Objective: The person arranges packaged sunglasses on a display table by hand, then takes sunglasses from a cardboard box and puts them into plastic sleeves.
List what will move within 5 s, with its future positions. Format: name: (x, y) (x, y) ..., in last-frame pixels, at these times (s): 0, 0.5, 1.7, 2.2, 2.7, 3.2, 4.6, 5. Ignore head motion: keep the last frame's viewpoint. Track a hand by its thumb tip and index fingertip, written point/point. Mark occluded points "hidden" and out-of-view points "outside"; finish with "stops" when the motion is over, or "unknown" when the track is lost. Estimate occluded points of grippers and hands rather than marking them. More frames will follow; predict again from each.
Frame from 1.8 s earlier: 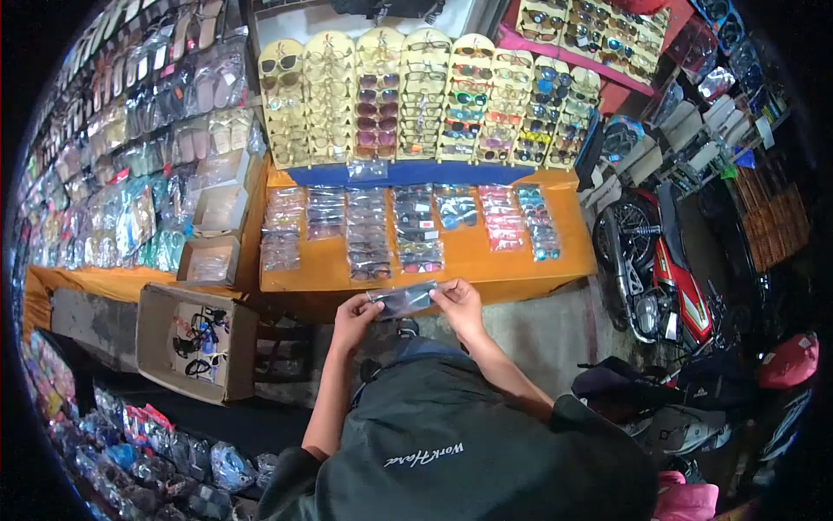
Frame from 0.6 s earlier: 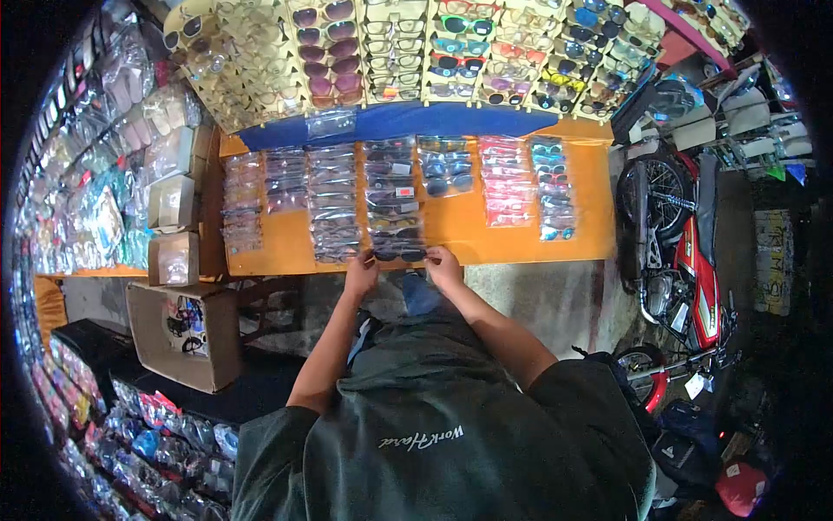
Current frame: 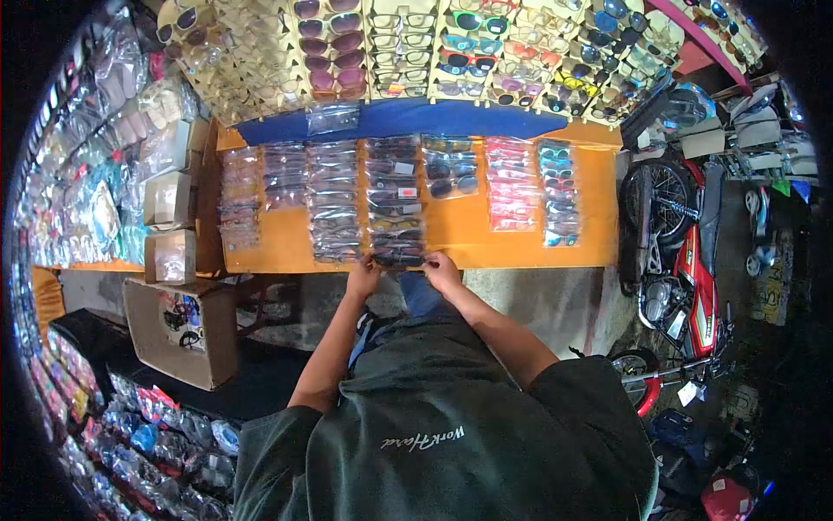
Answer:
left hand: (380, 266)/(374, 255) (377, 266)/(366, 255) (362, 159)/(367, 144) (368, 162)/(370, 150) (371, 153)/(372, 149) (367, 157)/(369, 156) (374, 178)/(374, 148) (373, 177)/(373, 150)
right hand: (422, 264)/(426, 258) (424, 262)/(429, 255) (408, 158)/(406, 158) (410, 159)/(408, 161) (412, 154)/(407, 150) (407, 158)/(407, 151) (404, 189)/(405, 181) (405, 188)/(409, 184)

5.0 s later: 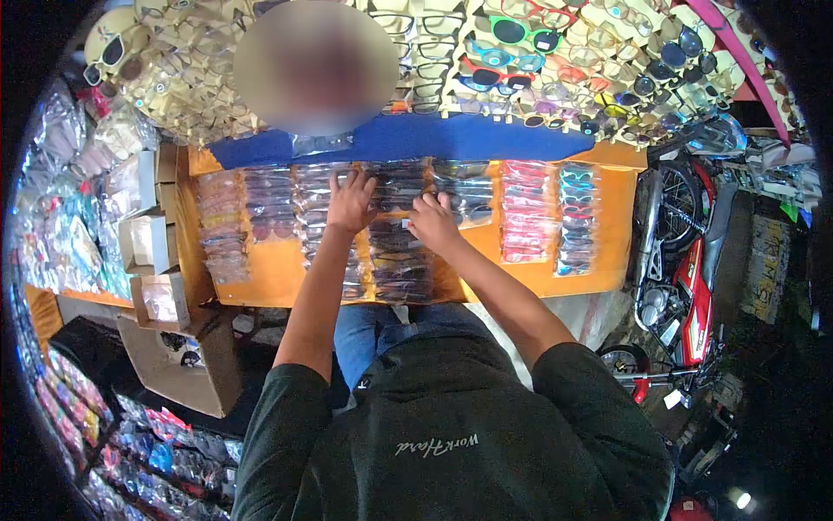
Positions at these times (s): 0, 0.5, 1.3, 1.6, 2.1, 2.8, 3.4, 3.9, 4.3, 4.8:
left hand: (374, 211)/(373, 179) (379, 221)/(376, 182) (382, 223)/(377, 178) (371, 225)/(363, 186) (368, 230)/(366, 195) (376, 264)/(368, 238) (376, 270)/(368, 258) (379, 264)/(372, 244) (378, 264)/(374, 244) (381, 270)/(378, 248)
right hand: (411, 226)/(415, 221) (415, 215)/(417, 214) (412, 249)/(414, 234) (417, 232)/(416, 225) (414, 264)/(413, 254) (420, 248)/(419, 247) (423, 275)/(424, 265) (426, 267)/(426, 259) (429, 267)/(429, 256) (427, 265)/(427, 251)

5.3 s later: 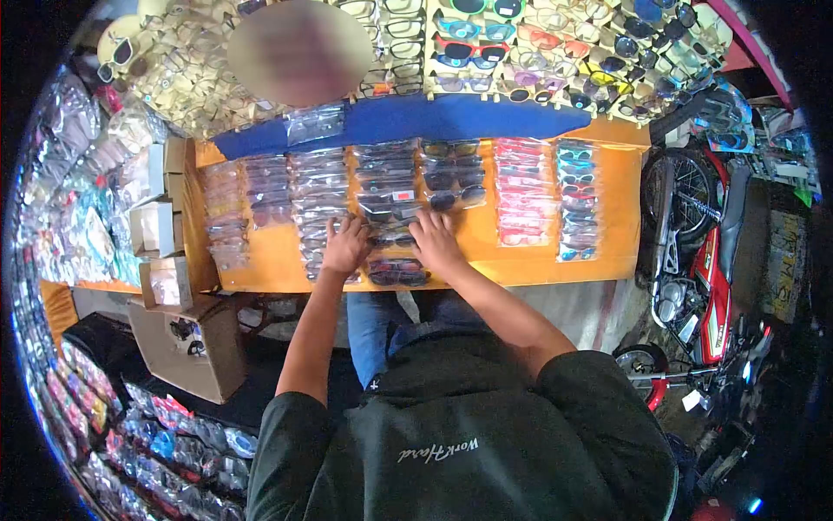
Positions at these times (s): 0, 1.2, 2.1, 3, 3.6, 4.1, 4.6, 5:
black sunglasses in clear sleeve: (398, 279) (398, 279) (398, 279) (405, 273) (460, 237) (454, 210) stops
left hand: (367, 245)/(366, 228) (365, 262)/(362, 254) (365, 252)/(363, 243) (382, 283)/(381, 266) (399, 268)/(399, 252) (425, 232)/(431, 203) (428, 216)/(431, 193) (422, 223)/(419, 201)
right hand: (415, 240)/(416, 228) (412, 267)/(415, 258) (412, 253)/(414, 246) (434, 276)/(430, 269) (489, 238)/(485, 232) (482, 215)/(479, 204) stops

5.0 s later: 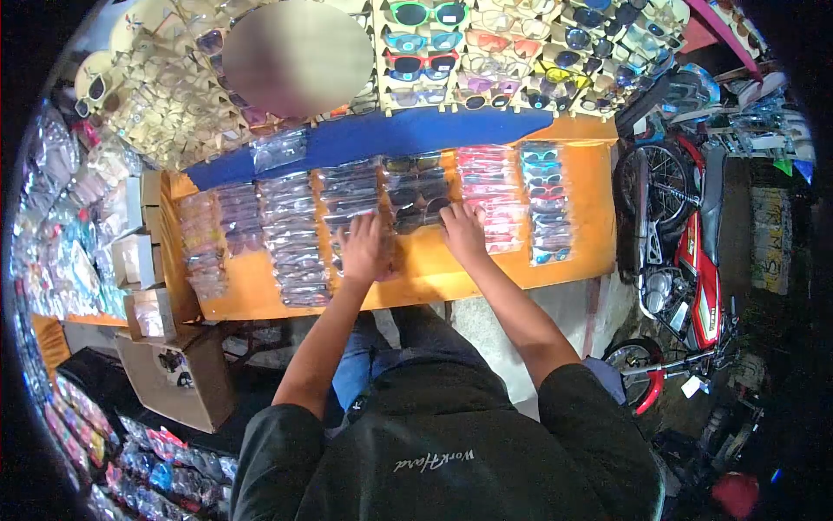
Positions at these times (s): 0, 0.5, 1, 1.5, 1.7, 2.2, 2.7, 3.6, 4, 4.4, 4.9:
dark sunglasses in clear sleeve: (357, 232) (357, 232) (348, 234) (359, 231) (399, 232) (419, 237) (416, 238) hidden hidden hidden hidden
bunch of packaged dark sunglasses: (349, 193) (349, 193) (349, 193) (349, 193) (349, 193) (349, 193) (349, 193) (349, 193) (347, 192) (364, 185) (409, 217)
left hand: (387, 240)/(382, 218) (335, 255)/(330, 239) (334, 257)/(327, 240) (336, 244)/(328, 222) (357, 255)/(358, 233) (348, 256)/(343, 236) (332, 256)/(333, 237) (335, 250)/(340, 236) (331, 254)/(330, 236) (313, 247)/(310, 237) (338, 249)/(332, 238)
right hand: (447, 226)/(446, 215) (381, 231)/(377, 215) (359, 229)/(359, 224) (376, 219)/(374, 217) (416, 233)/(413, 232) (434, 239)/(431, 236) (413, 239)/(409, 226) (372, 234)/(367, 234) (356, 194)/(350, 181) (354, 180)/(352, 177) (424, 211)/(424, 206)

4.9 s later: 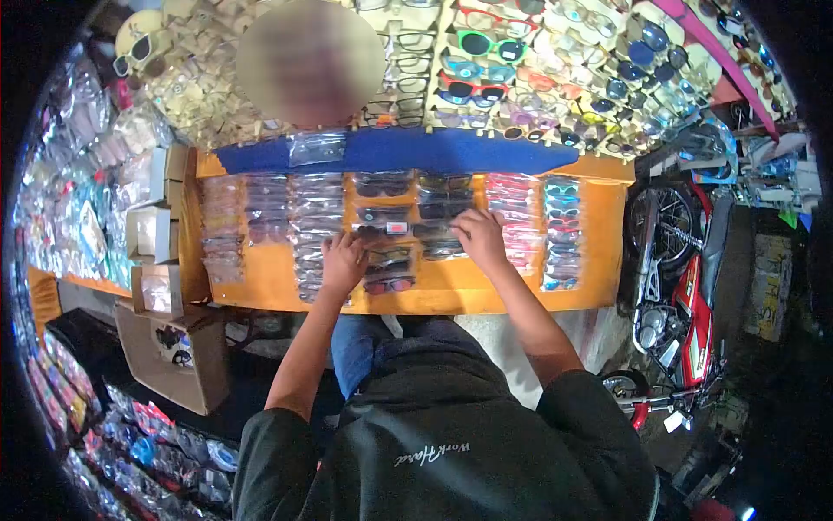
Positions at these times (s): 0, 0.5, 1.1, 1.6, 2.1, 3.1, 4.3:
bunch of packaged dark sunglasses: (439, 233) (449, 257) (446, 257) hidden hidden hidden hidden
left hand: (366, 254)/(362, 242) (366, 265)/(368, 243) (353, 243)/(353, 226) (354, 214)/(359, 197) (360, 211)/(361, 195) (354, 238)/(355, 216) (358, 221)/(357, 207)
right hand: (455, 230)/(455, 225) (465, 269)/(462, 266) (424, 241)/(424, 232) (399, 215)/(396, 204) (400, 207)/(397, 206) (400, 229)/(398, 217) (407, 217)/(402, 209)

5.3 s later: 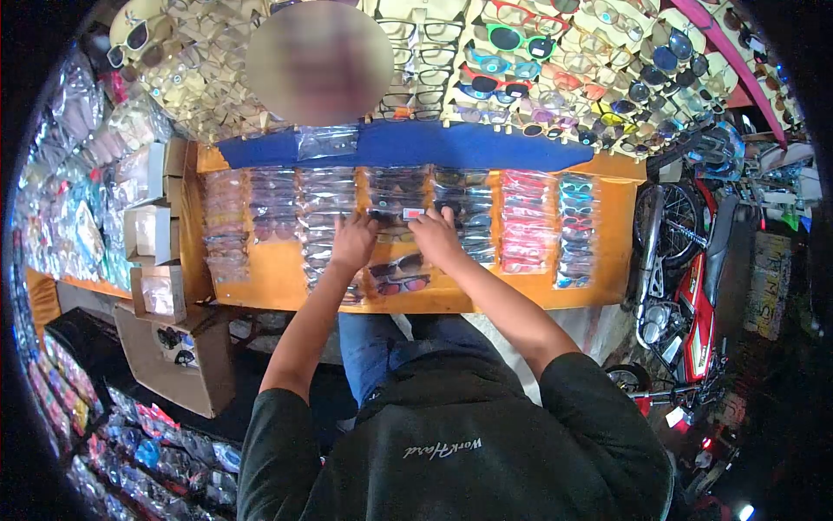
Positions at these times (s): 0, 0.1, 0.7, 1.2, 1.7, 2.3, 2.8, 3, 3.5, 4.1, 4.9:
dark sunglasses in clear sleeve: (396, 267) (396, 267) (396, 267) (396, 267) (396, 267) (396, 267) (396, 267) (396, 267) (398, 268) (399, 241) (398, 233)
left hand: (371, 235)/(375, 225) (372, 230)/(375, 221) (379, 238)/(380, 223) (376, 230)/(377, 220) (376, 229)/(379, 217) (379, 230)/(378, 212) (376, 229)/(372, 201) (375, 230)/(372, 202) (376, 260)/(374, 238) (373, 247)/(375, 234) (373, 242)/(373, 225)
right hand: (418, 234)/(415, 229) (419, 232)/(416, 225) (416, 216)/(415, 211) (419, 209)/(416, 205) (413, 233)/(415, 219) (422, 225)/(416, 213) (423, 232)/(418, 209) (424, 232)/(418, 209) (419, 261)/(417, 244) (424, 245)/(421, 238) (426, 236)/(420, 228)

